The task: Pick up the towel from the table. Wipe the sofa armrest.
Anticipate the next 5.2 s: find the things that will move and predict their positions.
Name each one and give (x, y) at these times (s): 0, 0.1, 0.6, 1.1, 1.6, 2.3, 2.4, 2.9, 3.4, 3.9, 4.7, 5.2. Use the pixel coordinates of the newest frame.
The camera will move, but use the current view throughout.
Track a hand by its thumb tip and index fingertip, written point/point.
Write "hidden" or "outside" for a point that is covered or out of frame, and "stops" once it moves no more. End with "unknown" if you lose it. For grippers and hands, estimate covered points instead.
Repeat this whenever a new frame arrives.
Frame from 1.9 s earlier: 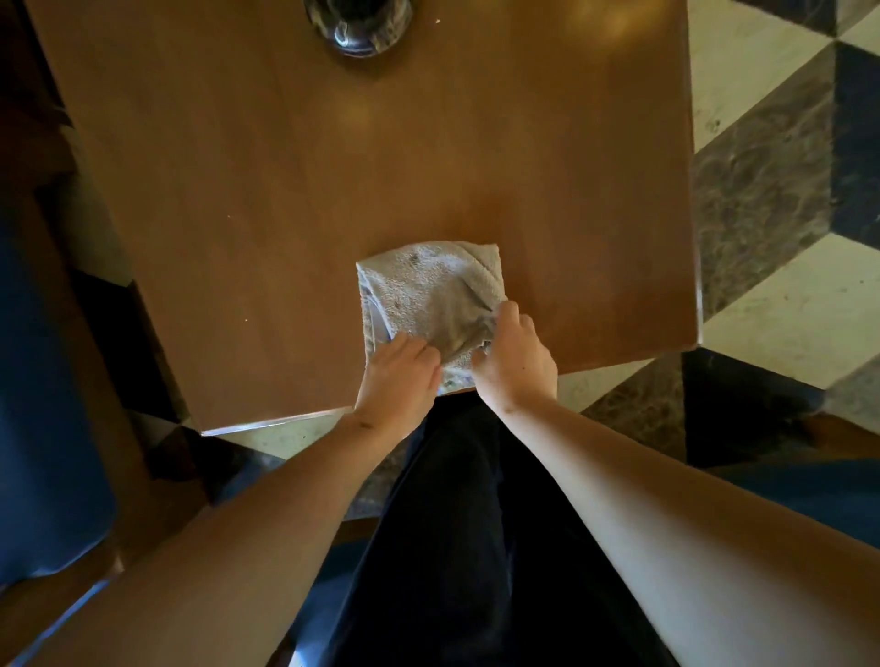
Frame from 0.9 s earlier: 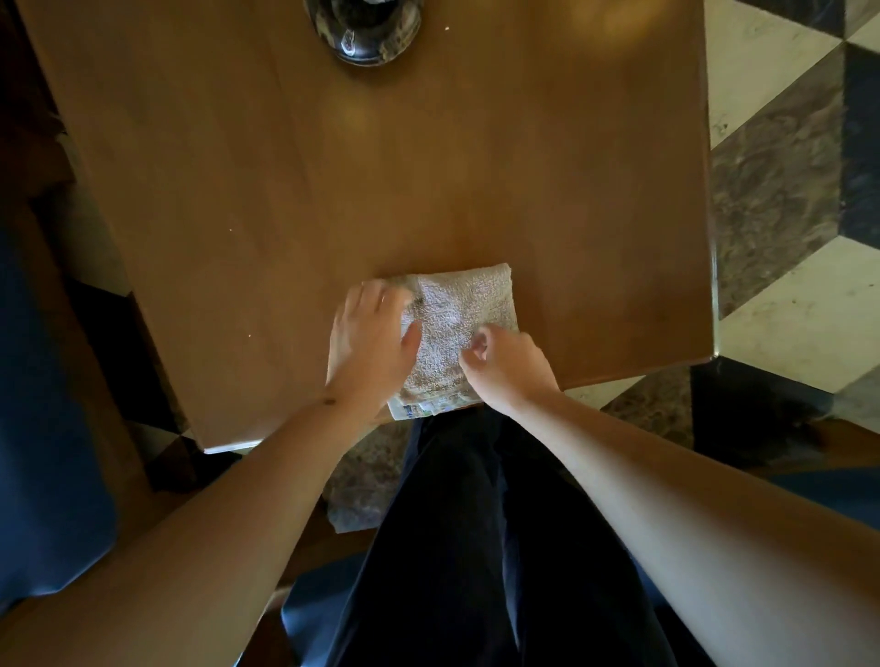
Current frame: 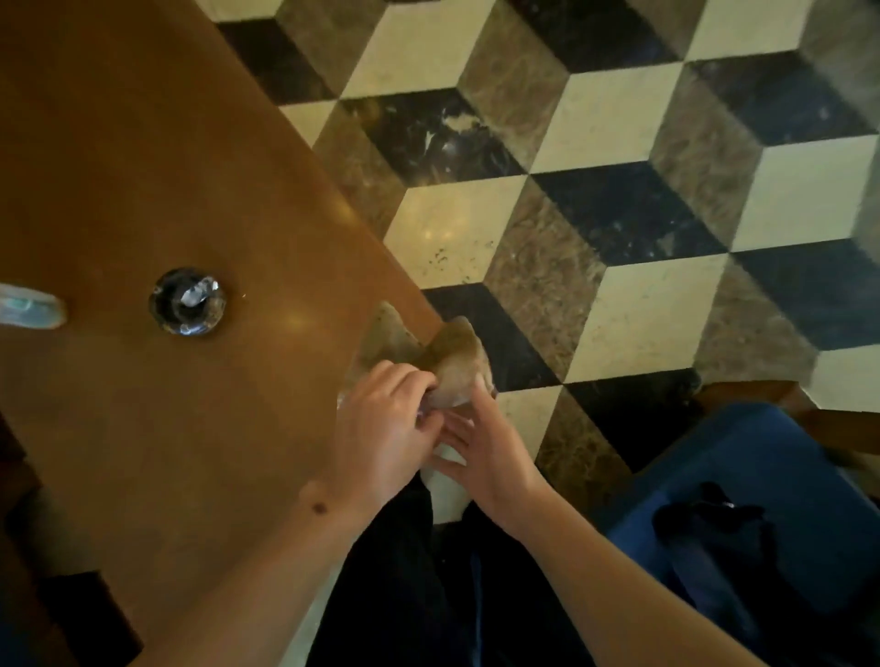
grey-beige towel: (417, 360) (558, 346) outside outside outside outside outside outside outside outside outside outside
left hand: (431, 408)/(428, 388) (555, 386)/(548, 364) outside outside outside outside outside outside outside outside outside outside
right hand: (464, 377)/(435, 388) (580, 372)/(543, 357) outside outside outside outside outside outside outside outside outside outside

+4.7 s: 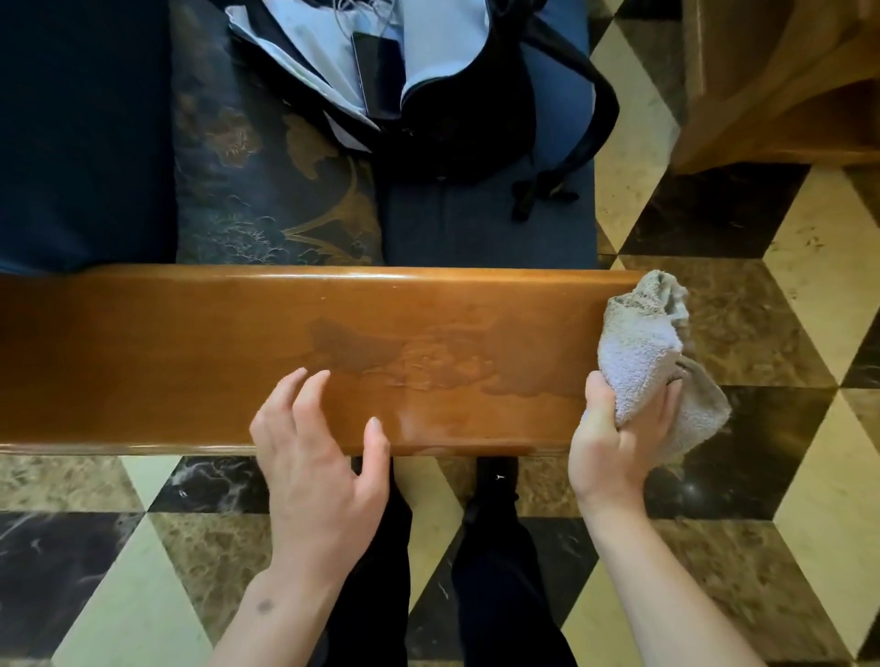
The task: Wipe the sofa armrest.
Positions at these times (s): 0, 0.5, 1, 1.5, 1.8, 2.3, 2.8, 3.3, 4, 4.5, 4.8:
grey-beige towel: (657, 369) (546, 354) (318, 323) (90, 342) (80, 362) (389, 345) (654, 374) (491, 368) (44, 356) (310, 347) (573, 340)
left hand: (373, 423)/(324, 376) (252, 443)/(213, 404) (142, 431)/(79, 402) outside (0, 447)/outside (364, 436)/(349, 352) (648, 353)/(656, 278) (174, 388)/(147, 340) outside (231, 415)/(222, 381) (496, 379)/(483, 330)
right hand: (597, 375)/(640, 337) (467, 368)/(519, 311) (247, 358)/(302, 289) outside/(26, 330) (89, 474)/(32, 426) (399, 451)/(352, 388) (581, 432)/(626, 367) (397, 394)/(457, 336) (3, 445)/outside (292, 432)/(265, 367) (520, 410)/(524, 340)

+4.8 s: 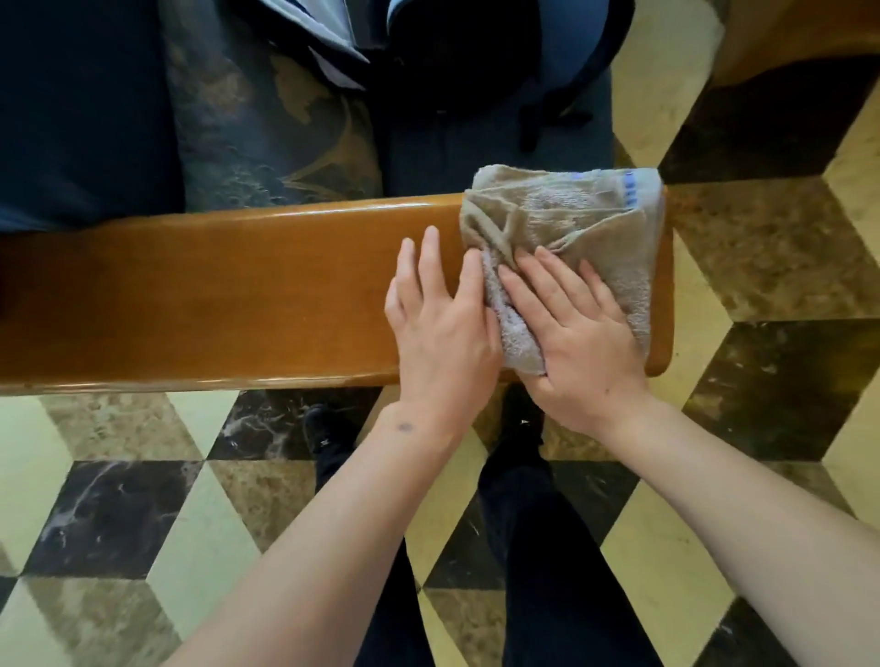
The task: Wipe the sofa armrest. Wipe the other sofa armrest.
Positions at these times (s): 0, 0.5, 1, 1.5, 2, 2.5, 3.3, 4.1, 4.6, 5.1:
grey-beige towel: (564, 257) (568, 295) (242, 309) (148, 320) outside outside outside outside outside hidden
left hand: (483, 301)/(471, 254) (391, 303)/(378, 257) (57, 405)/(71, 352) (25, 415)/(26, 363) outside outside outside outside outside outside
right hand: (512, 333)/(513, 261) (479, 336)/(518, 270) (210, 349)/(221, 280) (113, 366)/(126, 297) outside outside outside unknown

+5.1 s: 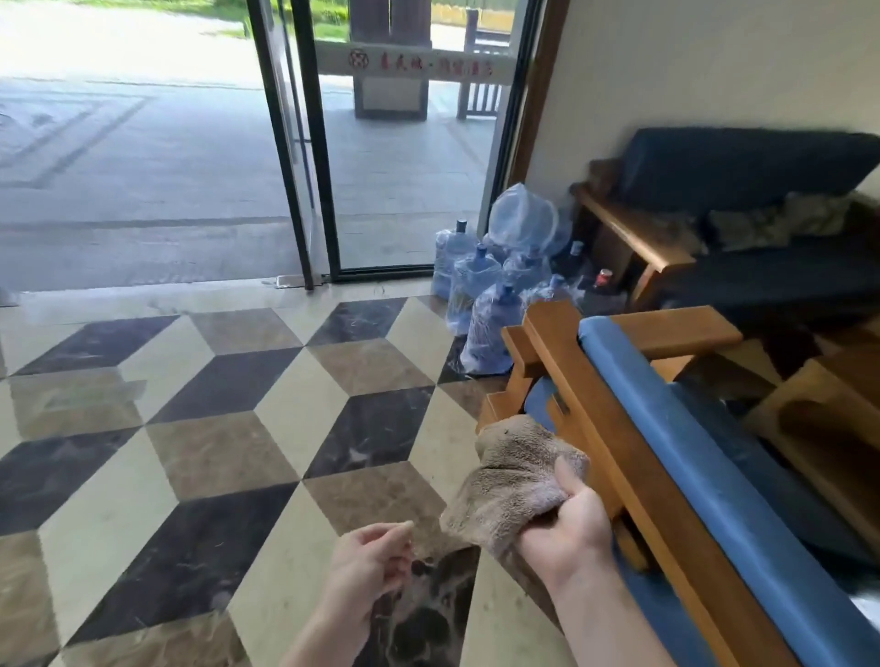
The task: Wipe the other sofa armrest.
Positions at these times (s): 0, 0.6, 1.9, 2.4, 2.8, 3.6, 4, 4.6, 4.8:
grey-beige towel: (512, 484) (487, 266) (597, 279) (630, 292) (635, 297) (573, 300) (575, 323) (595, 330) (615, 330)
left hand: (417, 529)/(415, 541) (433, 282)/(437, 286) (561, 239)/(557, 238) (638, 263)/(629, 261) (667, 294)/(664, 293) (623, 308)/(638, 332) (616, 310)/(643, 340) (625, 312)/(635, 335) (636, 311)/(647, 332)
right hand: (550, 457)/(515, 448) (512, 258)/(497, 253) (611, 281)/(609, 283) (636, 297)/(638, 296) (628, 296)/(635, 303) (576, 302)/(573, 310) (589, 326)/(580, 339) (609, 339)/(601, 345) (629, 337)/(624, 346)

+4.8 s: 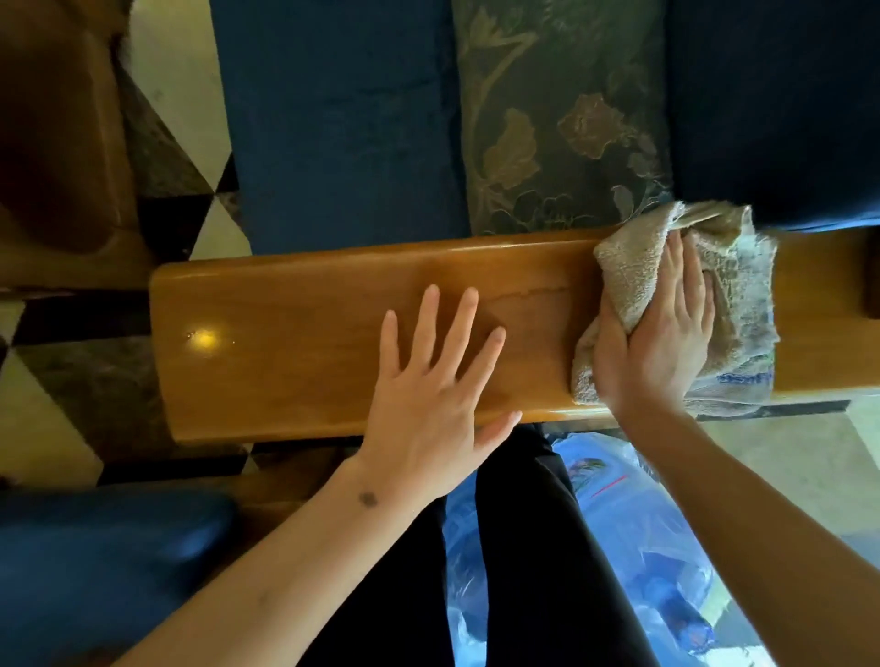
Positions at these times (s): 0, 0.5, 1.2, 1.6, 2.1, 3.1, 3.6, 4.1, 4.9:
grey-beige towel: (681, 308) (434, 313) (237, 333) (340, 322) (716, 305) (574, 338) (257, 298) (340, 392) (794, 333)
left hand: (518, 412)/(492, 332) (312, 413)/(278, 351) (146, 461)/(97, 389) (254, 467)/(273, 386) (542, 373)/(554, 308) (299, 395)/(289, 368) (123, 437)/(120, 408) (215, 448)/(211, 405) (635, 378)/(610, 310)
right hand: (622, 283)/(676, 234) (362, 312)/(402, 245) (209, 422)/(166, 364) (324, 403)/(291, 346) (657, 360)/(665, 300) (500, 336)/(576, 292) (210, 363)/(203, 280) (377, 468)/(314, 448) (756, 389)/(740, 332)

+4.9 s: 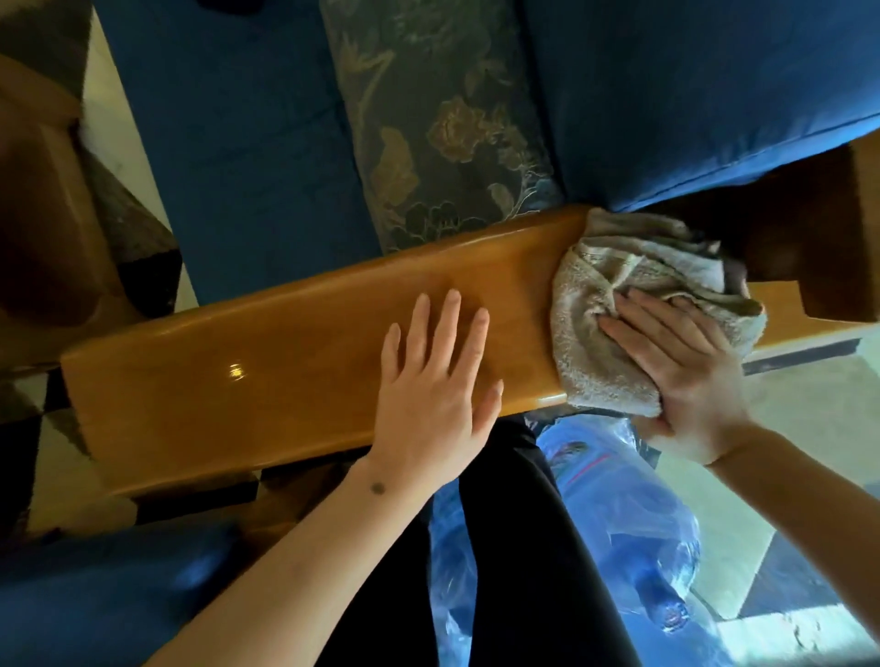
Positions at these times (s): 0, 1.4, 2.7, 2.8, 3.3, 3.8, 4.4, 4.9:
grey-beige towel: (649, 311) (168, 363) (406, 351) (475, 338) (653, 312) (422, 348) (74, 451) outside
left hand: (498, 381)/(473, 316) (90, 507)/(44, 473) (294, 467)/(291, 462) (344, 437)/(342, 432) (456, 396)/(449, 359) (236, 440)/(209, 407) (56, 584)/(52, 567) outside
right hand: (618, 373)/(605, 316) (126, 408)/(128, 337) (429, 425)/(387, 385) (505, 407)/(452, 371) (641, 395)/(629, 334) (345, 374)/(387, 319) (15, 488)/(44, 461) outside

